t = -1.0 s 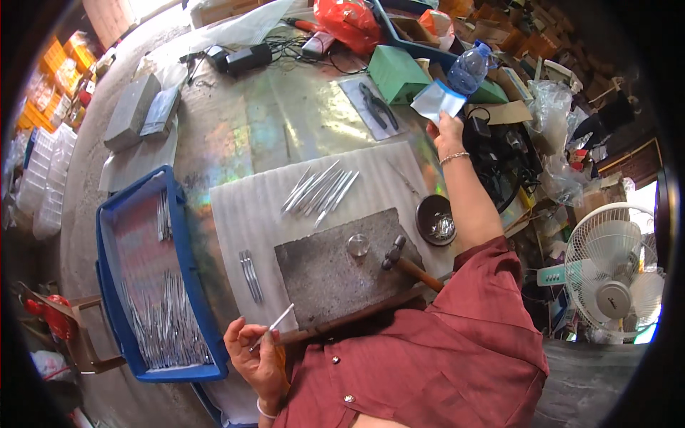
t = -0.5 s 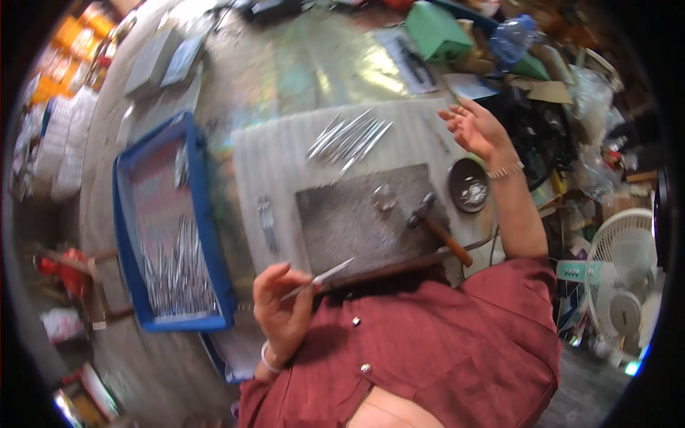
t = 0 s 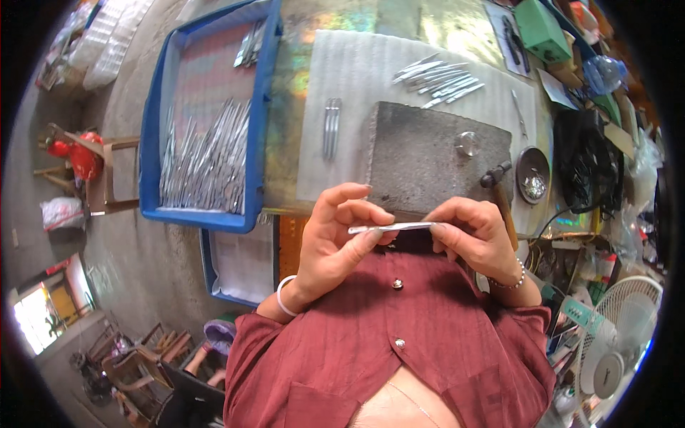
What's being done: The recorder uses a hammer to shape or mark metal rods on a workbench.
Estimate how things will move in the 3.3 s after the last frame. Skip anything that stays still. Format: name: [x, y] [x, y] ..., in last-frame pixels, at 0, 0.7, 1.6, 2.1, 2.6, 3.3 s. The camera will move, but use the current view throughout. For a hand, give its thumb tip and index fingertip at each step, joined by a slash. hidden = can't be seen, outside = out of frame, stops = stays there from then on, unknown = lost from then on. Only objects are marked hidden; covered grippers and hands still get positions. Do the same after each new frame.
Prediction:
slim silver metal rod: [393, 227] [391, 235] [392, 225] [390, 227] [392, 224] [368, 216]
left hand: [375, 235]/[363, 185] [346, 222]/[365, 204] [365, 210]/[382, 195] [380, 215]/[387, 202] [391, 216]/[397, 206] [372, 217]/[368, 189]
right hand: [435, 232]/[429, 228] [419, 257]/[423, 247] [414, 256]/[416, 259] [409, 256]/[413, 264] [408, 258]/[415, 266] [463, 164]/[472, 139]

